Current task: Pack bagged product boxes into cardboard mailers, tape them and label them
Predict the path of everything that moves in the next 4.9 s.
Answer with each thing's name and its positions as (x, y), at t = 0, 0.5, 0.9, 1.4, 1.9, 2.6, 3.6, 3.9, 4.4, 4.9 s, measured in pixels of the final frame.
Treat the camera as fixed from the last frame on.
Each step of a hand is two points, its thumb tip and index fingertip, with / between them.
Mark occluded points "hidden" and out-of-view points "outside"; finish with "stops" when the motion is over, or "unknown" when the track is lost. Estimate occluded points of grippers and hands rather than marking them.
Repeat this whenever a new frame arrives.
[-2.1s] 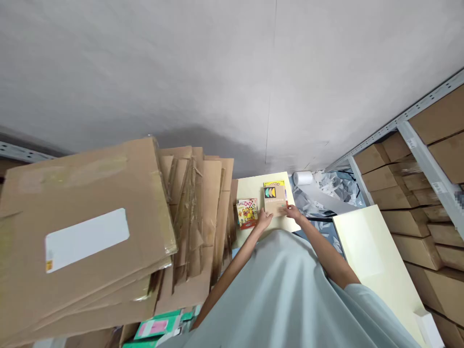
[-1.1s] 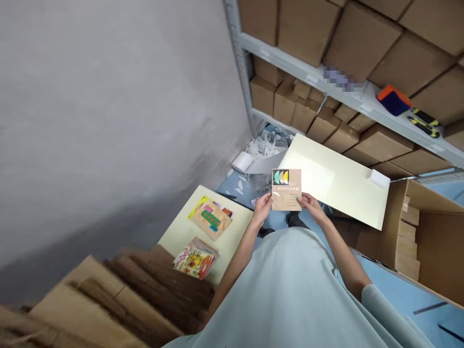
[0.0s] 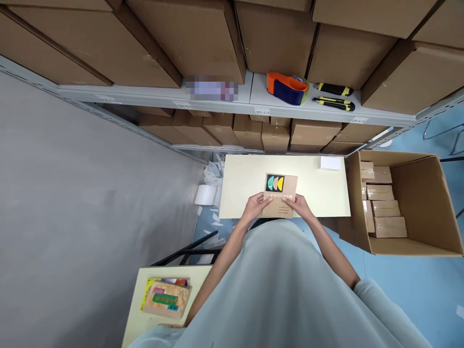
kraft product box with colorful logo: (279, 195) (269, 202) (266, 198) (260, 197) (257, 186) (254, 196) (261, 196) (259, 201) (260, 200) (265, 200)
left hand: (273, 200)/(273, 196) (257, 200)/(261, 195) (252, 200)/(254, 193) (252, 197)/(253, 192) unknown
right hand: (283, 198)/(281, 196) (274, 203)/(271, 193) (268, 201)/(269, 197) (266, 194)/(270, 192) (252, 205)/(256, 189) (262, 199)/(265, 195) stops

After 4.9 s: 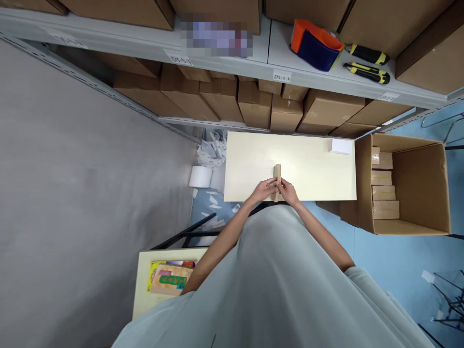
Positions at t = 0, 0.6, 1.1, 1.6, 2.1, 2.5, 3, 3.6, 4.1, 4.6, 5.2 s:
kraft product box with colorful logo: (277, 182) (273, 182) (274, 181) (281, 183) (277, 182) (275, 177) (273, 168) (256, 177) (253, 157) (250, 162) (241, 147)
left hand: (280, 190)/(279, 178) (266, 188)/(269, 181) (269, 188)/(272, 180) (280, 187)/(277, 181) (269, 179)/(268, 176) (269, 179)/(266, 177) (273, 183)/(274, 177) (246, 175)/(252, 175) (256, 173)/(253, 163) (228, 164)/(238, 167) (235, 153)/(230, 152)
right hand: (276, 181)/(274, 179) (279, 182)/(277, 182) (280, 182)/(280, 185) (283, 181)/(286, 185) (288, 185)/(284, 177) (288, 177)/(288, 169) (269, 178)/(271, 163) (267, 175)/(269, 166) (242, 164)/(247, 160) (253, 154)/(253, 157) (248, 155)/(250, 153)

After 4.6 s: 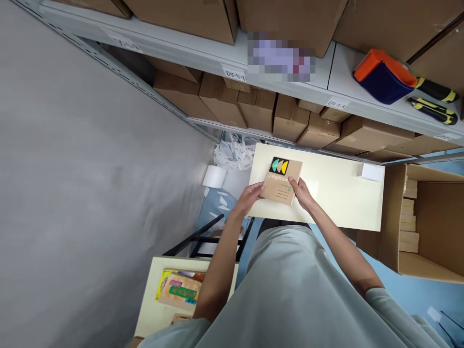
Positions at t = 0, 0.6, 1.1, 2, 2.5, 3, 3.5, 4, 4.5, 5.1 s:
kraft product box with colorful logo: (281, 181) (269, 160) (266, 158) (266, 158) (266, 158) (266, 158) (266, 158) (265, 159) (274, 157) (332, 190)
translucent white foam wrap sheet: (289, 201) (289, 201) (284, 200) (293, 200) (313, 196) (308, 199) (290, 198) (299, 198) stops
left hand: (264, 184)/(269, 185) (264, 167)/(258, 165) (249, 183)/(247, 180) (271, 200)/(269, 201) (314, 197)/(313, 198) (314, 197)/(315, 197) (297, 194)/(298, 192) (258, 172)/(254, 166) (265, 159)/(266, 160) (329, 191)/(323, 191)
right hand: (289, 176)/(286, 176) (276, 171)/(277, 168) (312, 189)/(313, 188) (337, 201)/(337, 204) (381, 203)/(380, 206) (371, 205)/(371, 206) (336, 196)/(334, 195) (278, 171)/(279, 170) (282, 167)/(283, 166) (346, 195)/(341, 193)

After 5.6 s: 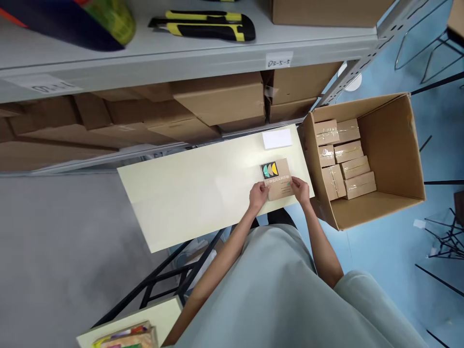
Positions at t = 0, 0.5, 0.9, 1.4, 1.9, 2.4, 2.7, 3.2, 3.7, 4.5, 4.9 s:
kraft product box with colorful logo: (277, 179) (279, 178) (279, 178) (276, 181) (251, 187) (249, 186) (249, 187) (246, 190) (218, 196) (212, 204) (207, 206)
translucent white foam wrap sheet: (225, 199) (225, 199) (224, 196) (219, 201) (204, 205) (201, 204) (201, 204) (200, 207) (181, 215) (178, 217) (173, 218)
left hand: (268, 186)/(266, 187) (270, 186)/(267, 185) (270, 185)/(268, 185) (273, 187)/(274, 178) (243, 189)/(246, 192) (234, 190)/(240, 193) (235, 194)/(231, 186) (237, 193)/(236, 181) (224, 202)/(227, 196) (209, 209)/(212, 209) (205, 213)/(210, 203)
right hand: (289, 181)/(287, 178) (295, 180)/(290, 177) (295, 175)/(293, 178) (289, 178)/(289, 179) (249, 200)/(246, 200) (263, 183)/(264, 180) (263, 183)/(264, 181) (257, 185)/(262, 182) (219, 201)/(221, 196) (233, 201)/(240, 198) (225, 204)/(233, 201)

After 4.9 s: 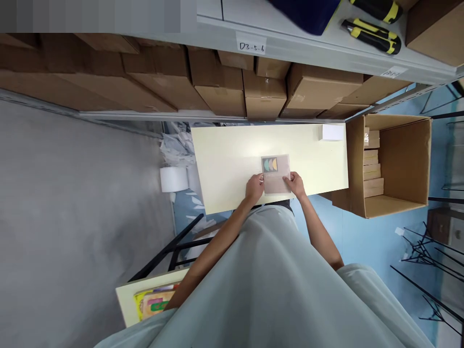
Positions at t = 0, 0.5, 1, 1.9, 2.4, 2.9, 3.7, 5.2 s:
kraft product box with colorful logo: (276, 174) (290, 171) (318, 165) (322, 170) stops
translucent white foam wrap sheet: (237, 182) (249, 180) (273, 174) (271, 178) (271, 178) (271, 178) (261, 176) (254, 175)
slim black and yellow utility knife: (373, 36) (373, 36) (373, 36) (373, 36) (356, 35) (322, 148) (304, 162) (300, 183)
left hand: (262, 182)/(265, 175) (274, 180)/(278, 177) (303, 173)/(304, 171) (354, 71)/(361, 56) (352, 71)/(360, 57) (327, 151)/(319, 154) (295, 155)/(294, 158) (293, 153)/(291, 156)
right hand: (284, 177)/(288, 176) (296, 174)/(298, 175) (324, 166)/(325, 170) (390, 61)/(382, 49) (370, 48)/(364, 40) (329, 155)/(325, 149) (305, 166)/(307, 157) (305, 191)/(303, 178)

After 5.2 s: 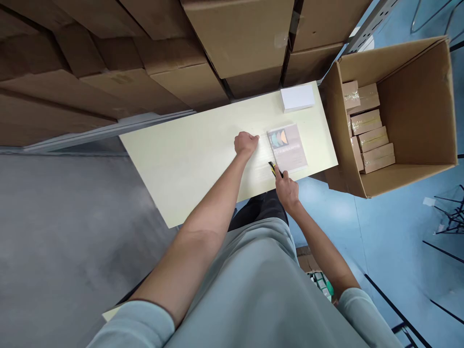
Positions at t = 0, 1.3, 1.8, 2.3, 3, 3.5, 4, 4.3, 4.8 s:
kraft product box with colorful logo: (287, 149) (287, 149) (287, 149) (287, 149) (288, 144) (302, 141) (243, 162) (187, 175) (162, 184)
slim black and yellow utility knife: (276, 171) (303, 124) outside outside outside stops
left hand: (257, 137)/(255, 141) (277, 113)/(277, 115) outside (260, 73)/(263, 61) (281, 156)/(280, 156) (283, 152)/(281, 151) (222, 163)/(223, 171) (176, 183)/(181, 179) (152, 207)/(167, 205)
right hand: (280, 181)/(275, 166) (305, 135)/(303, 113) outside outside (298, 141)/(300, 144) (302, 139)/(300, 140) (249, 155)/(252, 152) (194, 167)/(205, 160) (174, 173)/(193, 164)

